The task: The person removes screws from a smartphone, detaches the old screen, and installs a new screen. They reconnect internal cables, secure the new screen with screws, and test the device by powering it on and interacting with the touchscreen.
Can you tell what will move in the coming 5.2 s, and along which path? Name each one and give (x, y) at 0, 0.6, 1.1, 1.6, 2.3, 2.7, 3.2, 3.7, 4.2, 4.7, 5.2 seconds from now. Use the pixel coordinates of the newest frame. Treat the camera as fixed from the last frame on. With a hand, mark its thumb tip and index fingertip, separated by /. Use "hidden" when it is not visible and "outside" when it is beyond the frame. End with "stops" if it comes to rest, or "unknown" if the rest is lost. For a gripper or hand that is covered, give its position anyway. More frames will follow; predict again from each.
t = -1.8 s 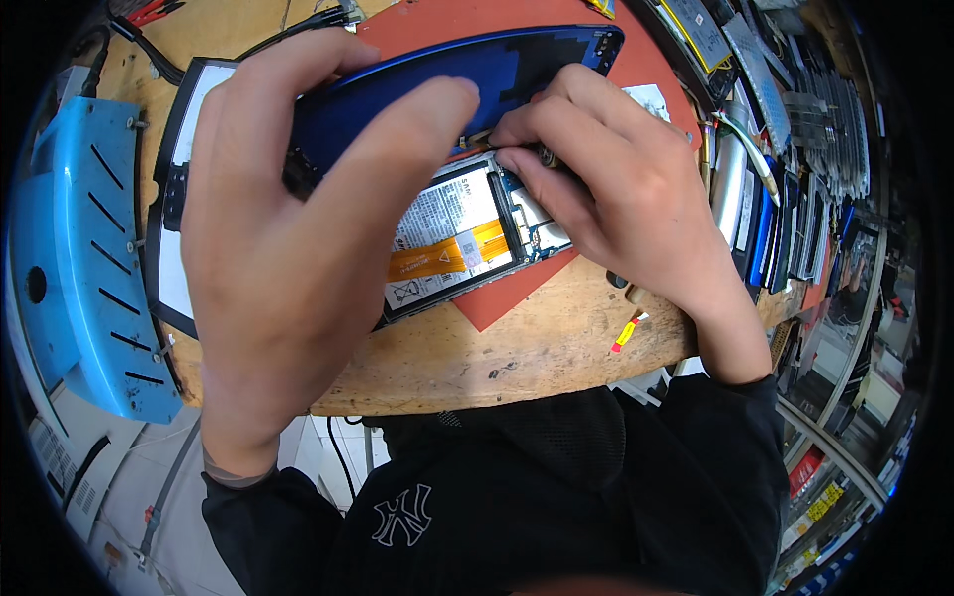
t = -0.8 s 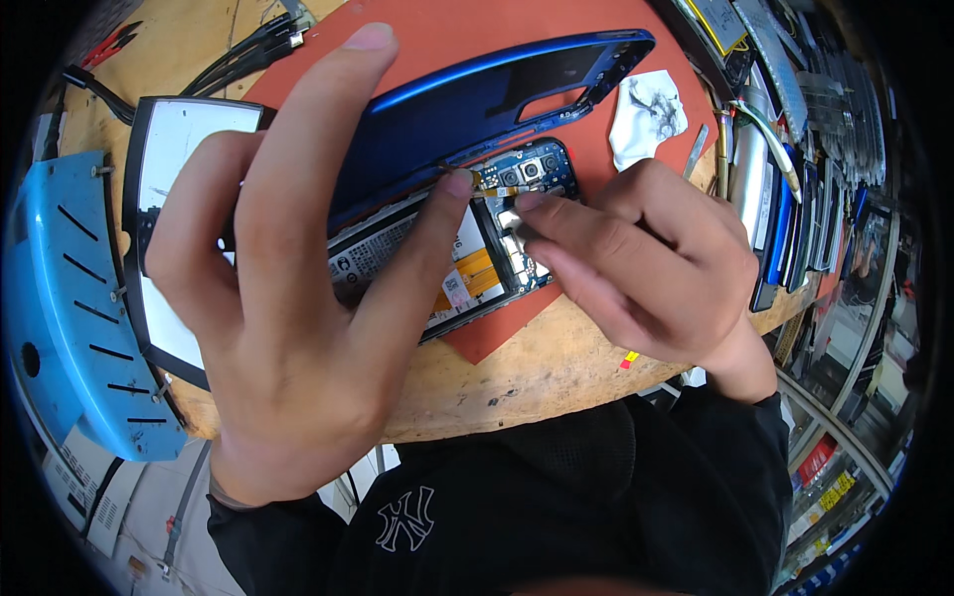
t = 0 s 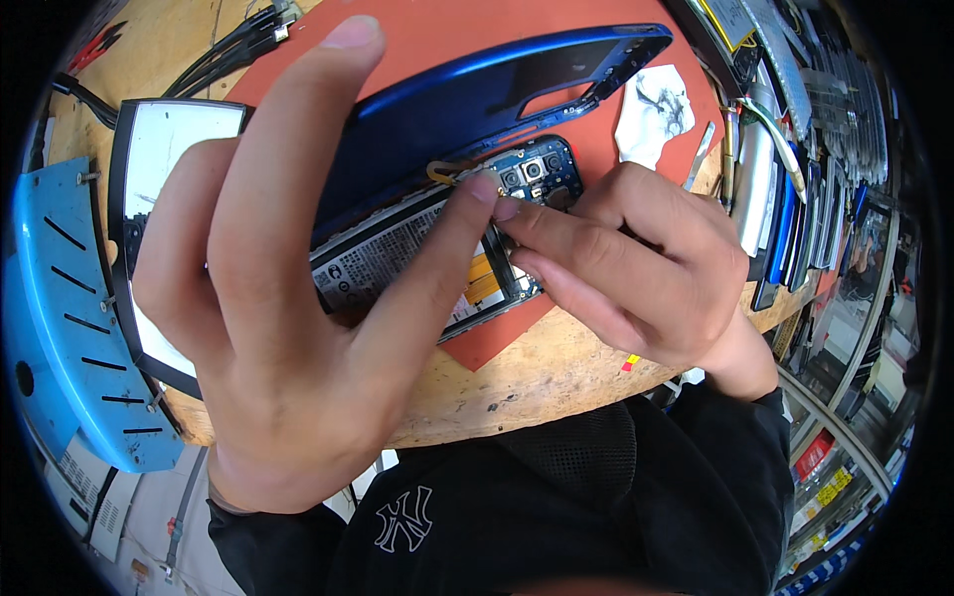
blue phone back cover: (459, 107) (467, 110) (474, 110) (485, 115) (495, 116) (498, 114) (495, 112) (499, 114) (502, 113) (495, 107) (492, 109)
left hand: (420, 252)/(484, 198) (448, 282)/(469, 210) (462, 284)/(468, 212) (475, 288)/(480, 221) (497, 294)/(478, 217) (494, 297)/(479, 211) (489, 292)/(478, 213) (483, 282)/(471, 215) (480, 288)/(473, 213) (475, 274)/(499, 209) (448, 276)/(476, 215)

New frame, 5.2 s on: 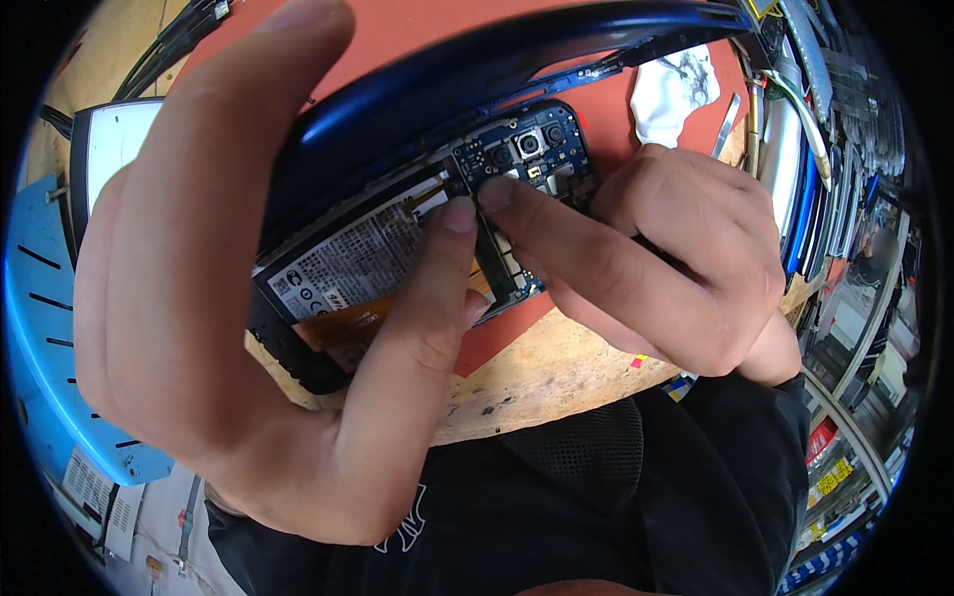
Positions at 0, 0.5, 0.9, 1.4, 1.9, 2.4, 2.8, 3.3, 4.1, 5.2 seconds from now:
blue phone back cover: (477, 72) (470, 75) (470, 78) (466, 81) (457, 82) (395, 64) (353, 65) (355, 84) stops
black motherboard cover with camera glass: (108, 269) (108, 269) (108, 269) (108, 269) (108, 269) (108, 269) (108, 269) (108, 269) (113, 269) (621, 195)
left hand: (428, 278)/(458, 203) (406, 289)/(447, 204) (399, 285)/(453, 197) (412, 292)/(450, 200) (421, 270)/(464, 180) (301, 175)/(325, 14) (306, 100)/outside (151, 353)/(121, 331) (162, 257)/(61, 249) (420, 285)/(409, 242)
right hand: (562, 226)/(516, 191) (583, 243)/(535, 198) (575, 224)/(522, 192) (572, 220)/(516, 188) (558, 225)/(515, 186) (633, 146)/(614, 110) (672, 159)/(671, 131) (674, 109)/(663, 82) (134, 223)/(137, 166) (638, 154)/(636, 106)

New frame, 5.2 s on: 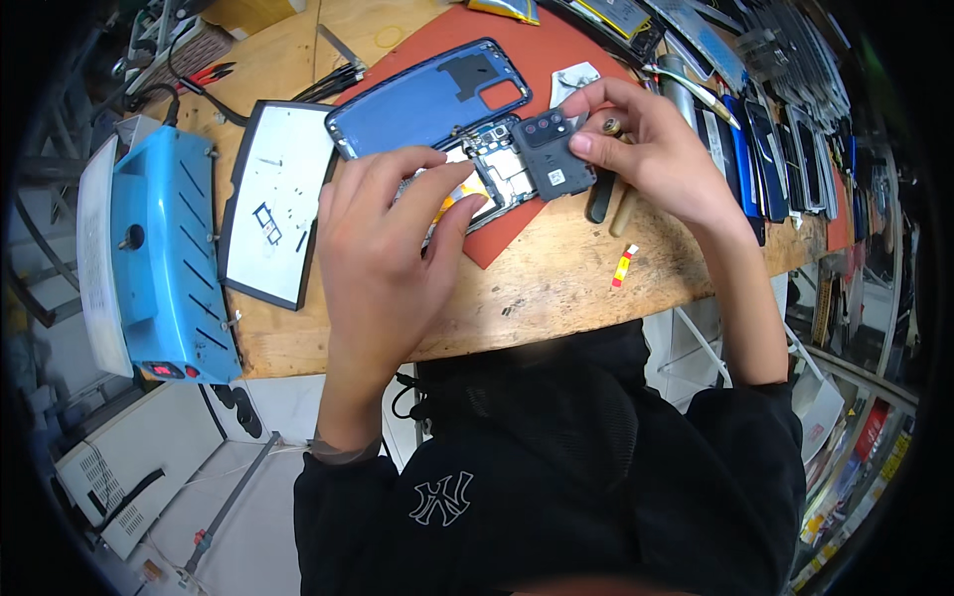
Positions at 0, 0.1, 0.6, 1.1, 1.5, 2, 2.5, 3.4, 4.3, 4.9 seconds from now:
black motherboard cover with camera glass: (553, 153) (533, 157) (510, 158) (509, 160) (505, 161) (504, 161) (505, 165) (506, 160) (513, 169) (513, 169)
brass precision screwdriver: (611, 127) (611, 127) (611, 127) (611, 127) hidden hidden hidden hidden (301, 114) (332, 154)
left hand: (453, 198)/(447, 163) (465, 210)/(455, 174) (485, 229)/(494, 180) (483, 229)/(487, 183) (480, 226)/(490, 181) (476, 231)/(486, 190) (488, 227)/(476, 204) (491, 257)/(503, 213) unknown
right hand: (562, 135)/(560, 115) (548, 147)/(548, 126) (528, 146)/(531, 122) (534, 171)/(533, 121) (536, 185)/(512, 125) (533, 188)/(500, 127) (536, 201)/(516, 120) (557, 191)/(545, 180) (255, 69)/(269, 89) (265, 117)/(285, 137)

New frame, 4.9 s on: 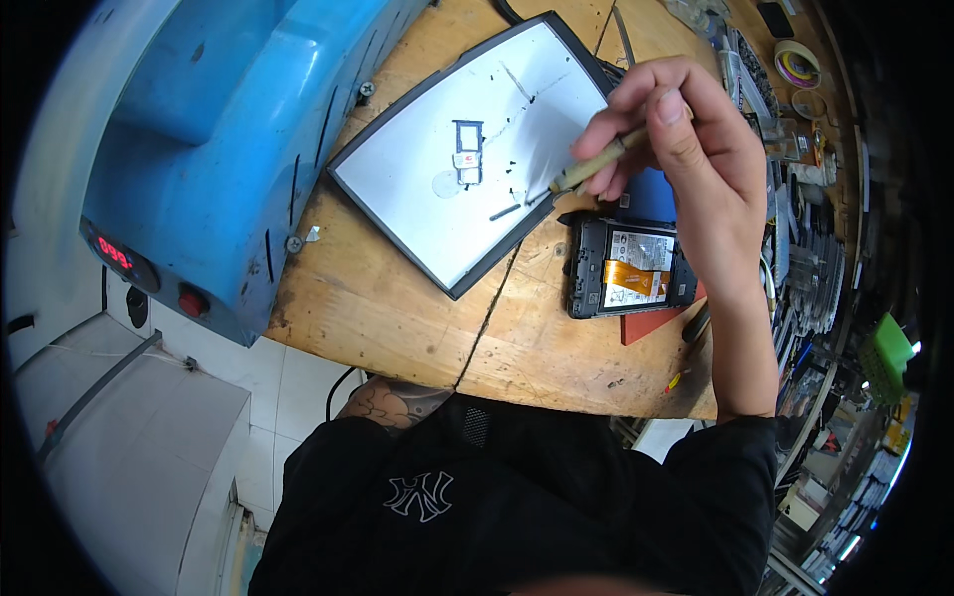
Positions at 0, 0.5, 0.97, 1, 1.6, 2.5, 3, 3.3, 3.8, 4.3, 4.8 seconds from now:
brass precision screwdriver: (608, 155) (593, 136) (559, 137) (564, 138) (584, 91) (627, 63) (774, 307) (801, 303) (787, 308) (782, 317) (784, 318)
bunch of tiny black screws: (516, 186) (512, 181) (468, 187) (473, 187) (492, 130) (536, 81) (716, 298) hidden hidden hidden hidden
right hand: (667, 89)/(611, 101) (661, 68)/(601, 80) (633, 74)/(569, 85) (634, 74)/(572, 84) (652, 40)/(605, 50) (679, 32)/(640, 27) (833, 311)/(811, 288) (843, 327)/(833, 301) (824, 333)/(818, 304) (815, 346)/(806, 312) (818, 347)/(808, 313)

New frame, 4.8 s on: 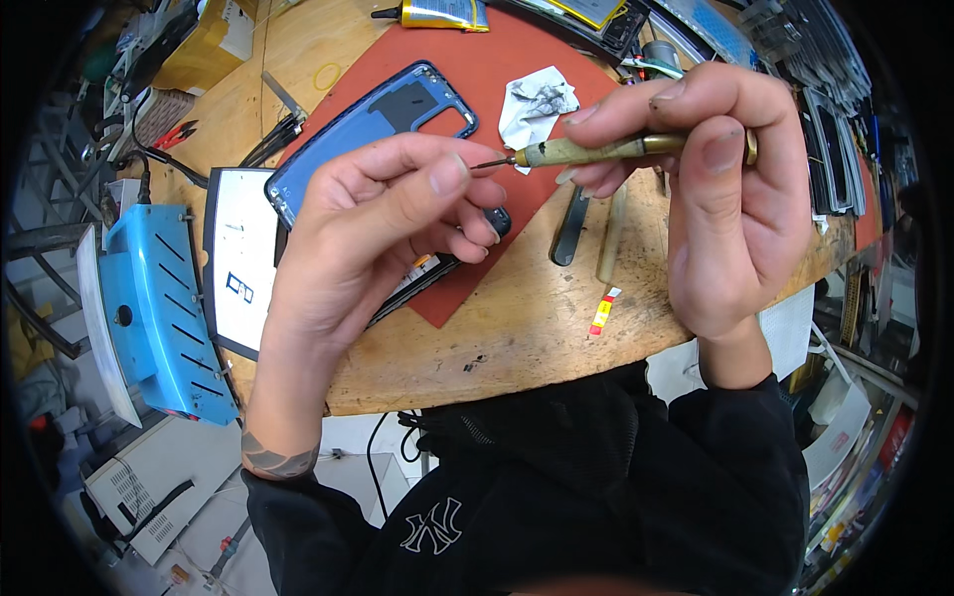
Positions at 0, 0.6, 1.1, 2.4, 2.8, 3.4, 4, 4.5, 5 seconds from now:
brass precision screwdriver: (617, 148) (633, 145) (585, 176) (717, 260) (702, 262) (490, 118) (445, 97) (426, 117) (417, 122)
left hand: (441, 159)/(490, 150) (441, 189)/(458, 183) (438, 207)/(445, 200) (220, 155)/(254, 118) (178, 174)/(203, 131) (236, 127)/(276, 86) (241, 128)/(295, 89) (254, 135)/(298, 92) (224, 122)/(277, 85)
right hand: (740, 141)/(671, 90) (681, 127)/(618, 94) (600, 156)/(575, 113) (690, 264)/(714, 232) (681, 271)/(702, 235) (478, 112)/(466, 53) (424, 65)/(427, 0) (407, 94)/(398, 41) (418, 145)/(378, 97)

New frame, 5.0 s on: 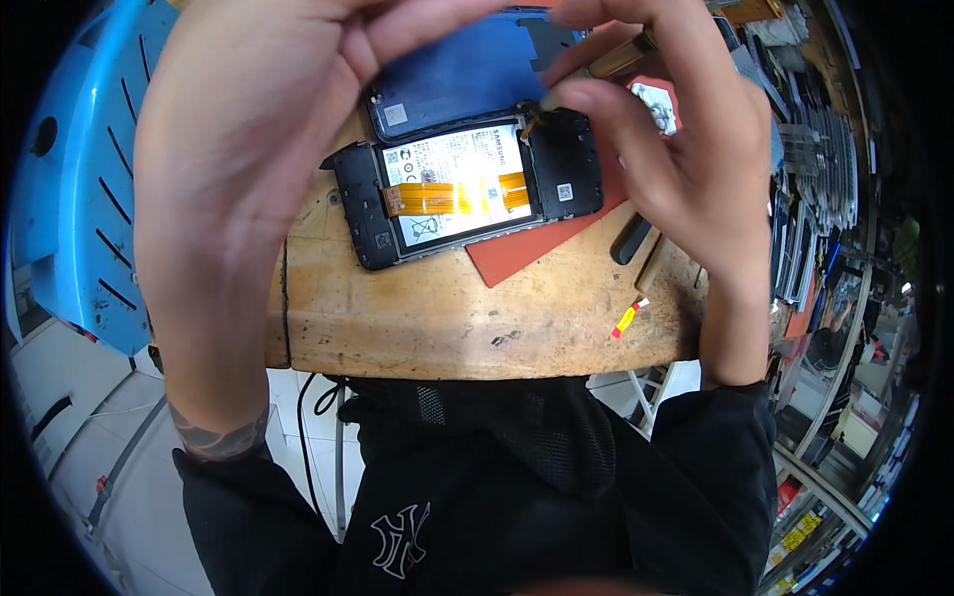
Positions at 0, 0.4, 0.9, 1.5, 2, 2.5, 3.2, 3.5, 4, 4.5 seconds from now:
brass precision screwdriver: (604, 67) (598, 57) (586, 68) (770, 90) (763, 107) (682, 230) (614, 219) (627, 231) (758, 187) (774, 189)
right hand: (583, 86)/(584, 18) (585, 73)/(598, 44) (574, 76)/(595, 43) (754, 78)/(821, 97) (743, 99)/(815, 134) (660, 212)/(713, 205) (585, 233)/(627, 199) (570, 253)/(616, 214) (747, 181)/(802, 174) (750, 184)/(827, 213)

